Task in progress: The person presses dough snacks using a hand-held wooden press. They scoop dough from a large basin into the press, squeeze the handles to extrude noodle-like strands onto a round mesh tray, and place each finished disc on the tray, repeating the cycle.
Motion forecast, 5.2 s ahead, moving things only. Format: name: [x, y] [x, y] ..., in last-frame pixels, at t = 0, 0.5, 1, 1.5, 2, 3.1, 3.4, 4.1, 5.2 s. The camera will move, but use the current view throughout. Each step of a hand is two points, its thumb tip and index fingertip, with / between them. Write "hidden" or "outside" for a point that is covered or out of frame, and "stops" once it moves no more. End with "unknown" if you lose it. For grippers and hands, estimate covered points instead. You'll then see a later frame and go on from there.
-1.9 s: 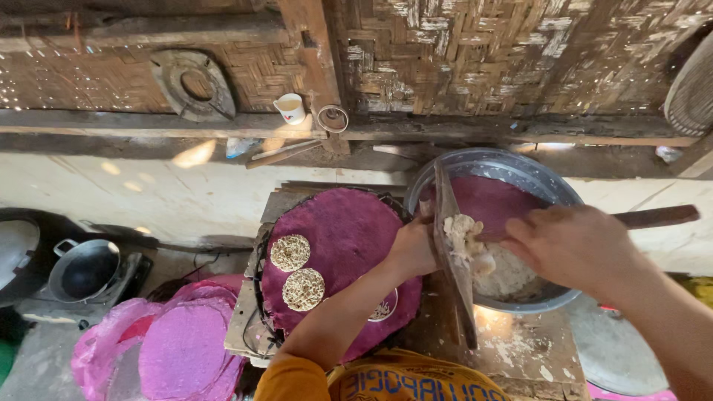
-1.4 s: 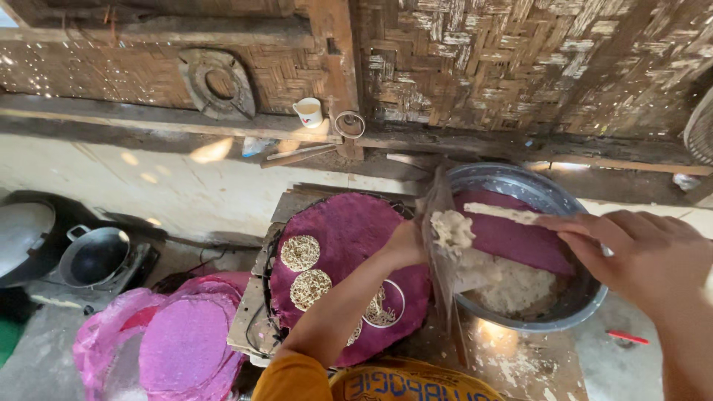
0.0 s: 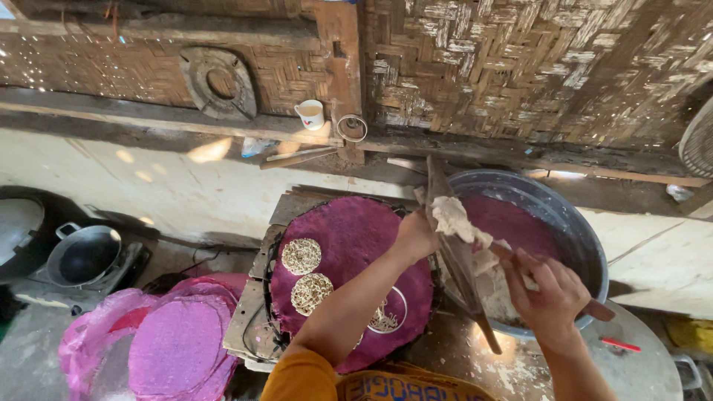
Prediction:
wooden press half with dough barrel: [448, 228] [442, 228] [353, 228] [360, 280] [376, 273] [417, 287] [418, 284] [407, 302] [307, 338]
wooden press half with white plunger: [470, 273] [460, 282] [437, 287] [450, 265] [412, 271] [450, 271] [450, 275] [438, 295] [268, 302]
long wooden spatula: [540, 276] [526, 282] [552, 335] stops
left hand: [451, 234]/[440, 216] [442, 230]/[437, 217] [358, 249]/[384, 219] [376, 301]/[384, 263] [391, 294]/[386, 264] [331, 198]/[353, 192] [341, 200]/[360, 198] [336, 214]/[357, 218] [305, 299]/[279, 245]
right hand: [510, 264]/[521, 258] [503, 276]/[515, 266] [483, 280]/[443, 287] [437, 311]/[459, 233] [427, 332]/[431, 257] [503, 301]/[479, 314] [511, 313]/[498, 324] [489, 347]/[482, 345] [406, 340]/[389, 290]

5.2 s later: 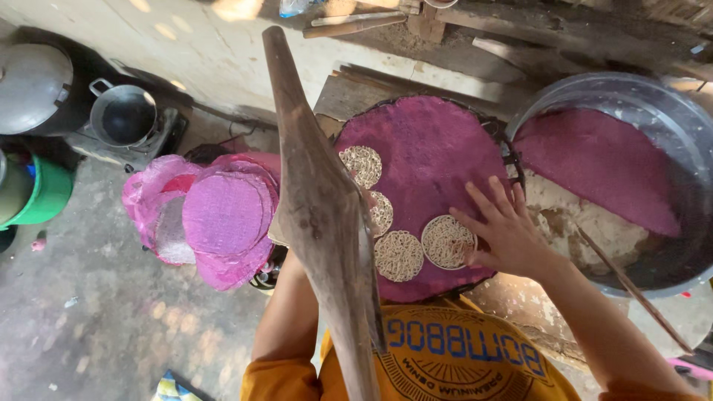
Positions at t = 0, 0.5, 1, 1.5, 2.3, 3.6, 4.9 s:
wooden press half with dough barrel: [365, 262] [378, 271] [381, 272] [382, 271] [371, 263] [456, 192] [434, 183]
wooden press half with white plunger: [323, 217] [335, 216] [338, 212] [340, 212] [329, 210] [503, 173] [457, 177]
white ring mold: [449, 242] [448, 241] [449, 242] [452, 244] [423, 190] [419, 196] [419, 196]
left hand: [365, 220]/[336, 149] [371, 211]/[345, 147] [371, 212]/[347, 152] [373, 211]/[351, 155] [362, 214]/[343, 164] [346, 51]/[411, 29] [345, 84]/[379, 85]
right hand: [461, 263]/[452, 210] [462, 267]/[450, 214] [471, 235]/[480, 234] [470, 234]/[486, 235] [448, 182]/[453, 179] [542, 186]/[505, 201] [497, 192]/[496, 228]

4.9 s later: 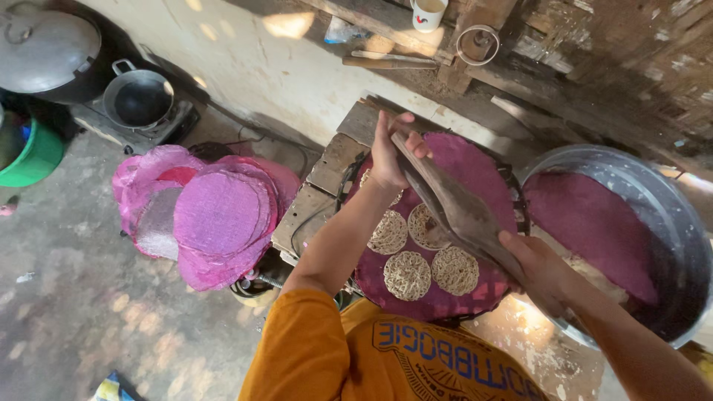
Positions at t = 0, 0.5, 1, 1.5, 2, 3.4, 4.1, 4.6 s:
wooden press half with dough barrel: [446, 216] [445, 211] [449, 178] [332, 257] [318, 268] [409, 223] [600, 293] [583, 213]
wooden press half with white plunger: [468, 214] [466, 211] [475, 174] [298, 224] [288, 227] [442, 209] [642, 336] hidden
white ring mold: [430, 226] [430, 226] [430, 226] [428, 226] [485, 224] [447, 273] stops
left hand: [380, 112]/[411, 120] [380, 113]/[409, 118] [445, 204]/[448, 158] [347, 210]/[331, 179] [344, 219]/[334, 208] [430, 226]/[429, 194] [557, 271]/[571, 263] [582, 235]/[612, 188]
right hand: [503, 234]/[496, 269] [500, 234]/[494, 260] [496, 221]/[481, 220] [449, 221]/[458, 221] [509, 223]/[514, 227] [502, 312]/[492, 302] [561, 238]/[577, 216] [678, 318]/outside

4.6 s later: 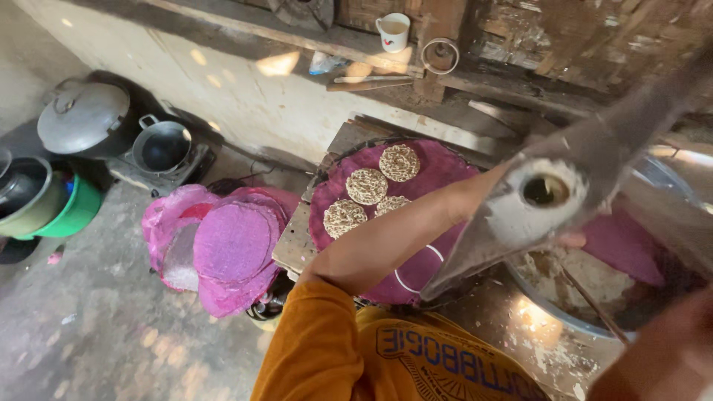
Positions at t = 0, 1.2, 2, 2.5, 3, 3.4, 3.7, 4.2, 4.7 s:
wooden press half with dough barrel: [540, 198] [467, 248] [504, 241] [546, 259] [519, 214] [536, 242] [535, 234] [509, 212] [543, 240]
wooden press half with white plunger: hidden [527, 263] [525, 268] [524, 272] [532, 252] [522, 234] [535, 271] [519, 263] [521, 275]
long wooden spatula: [596, 306] [592, 311] [693, 284] [711, 260] outside outside outside outside outside
left hand: [541, 219]/[565, 171] [482, 273]/[493, 237] [487, 252]/[494, 231] [530, 271]/[550, 240] [520, 217]/[517, 201] [532, 245]/[534, 222] [527, 236]/[527, 217] [513, 220]/[511, 198] [538, 244]/[543, 227]
right hand: [641, 290]/[676, 247] [540, 287]/[541, 286] [703, 311]/[685, 285] [690, 268]/[704, 228] outside [645, 272]/[653, 257] [636, 282]/[634, 260] [663, 268]/[688, 256] [620, 263]/[647, 253]

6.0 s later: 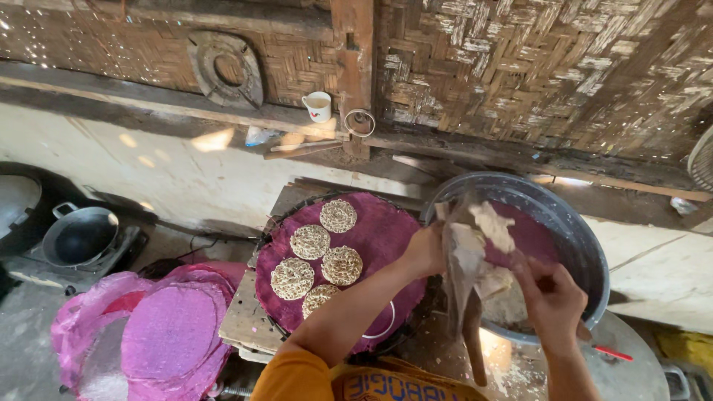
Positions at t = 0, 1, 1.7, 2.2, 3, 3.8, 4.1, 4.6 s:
wooden press half with dough barrel: [462, 254] [345, 256] [245, 318] [348, 273] [373, 262] [408, 305] [430, 317] [413, 305]
wooden press half with white plunger: [477, 299] [467, 274] [442, 224] [428, 245] [443, 243] [446, 269] [479, 255] [449, 273]
long wooden spatula: [533, 273] [567, 350] stops
left hand: [458, 253]/[456, 231] [364, 284]/[372, 217] [259, 350]/[268, 292] [353, 291]/[349, 258] [367, 294]/[383, 237] [371, 236]/[364, 189] [385, 259]/[383, 178] [327, 216]/[356, 210]
right hand: [515, 270]/[527, 267] [469, 287]/[451, 247] [424, 243]/[441, 188] [420, 287]/[437, 208] [467, 330]/[420, 293] [504, 302]/[457, 322] [515, 307]/[470, 332] [522, 306]/[479, 319]

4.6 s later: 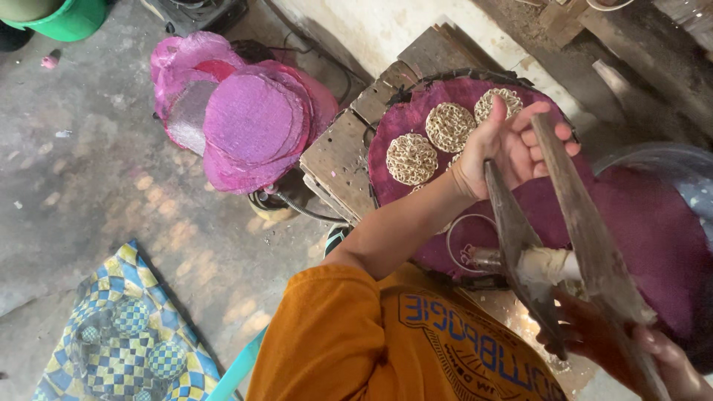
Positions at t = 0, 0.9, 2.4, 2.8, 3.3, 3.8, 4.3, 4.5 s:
wooden press half with dough barrel: [521, 256] [530, 233] [450, 201] [400, 205] [412, 205] [414, 209] [416, 231] [416, 234]
wooden press half with white plunger: [596, 256] [588, 235] [450, 183] [361, 154] [376, 160] [376, 155] [383, 172] [383, 170]
white ring mold: [474, 243] [474, 243] [474, 243] [476, 246] [522, 212] [480, 231] stops
round tray with purple mesh: [468, 178] [468, 178] [468, 178] [468, 178] [468, 178] [477, 188] [494, 190] [494, 190]
left hand: [494, 101]/[541, 116] [504, 87]/[531, 101] [456, 199]/[466, 172] [402, 172]/[417, 138] [407, 173]/[422, 138] [419, 175]/[433, 139] [423, 187]/[439, 151] [422, 192]/[437, 155]
right hand: [652, 337]/[569, 301] [621, 317]/[602, 292] [502, 242]/[504, 237] [486, 243]/[498, 250] [525, 214]/[535, 211] [547, 229]/[542, 230] [474, 297]/[469, 290] [515, 271]/[513, 273]

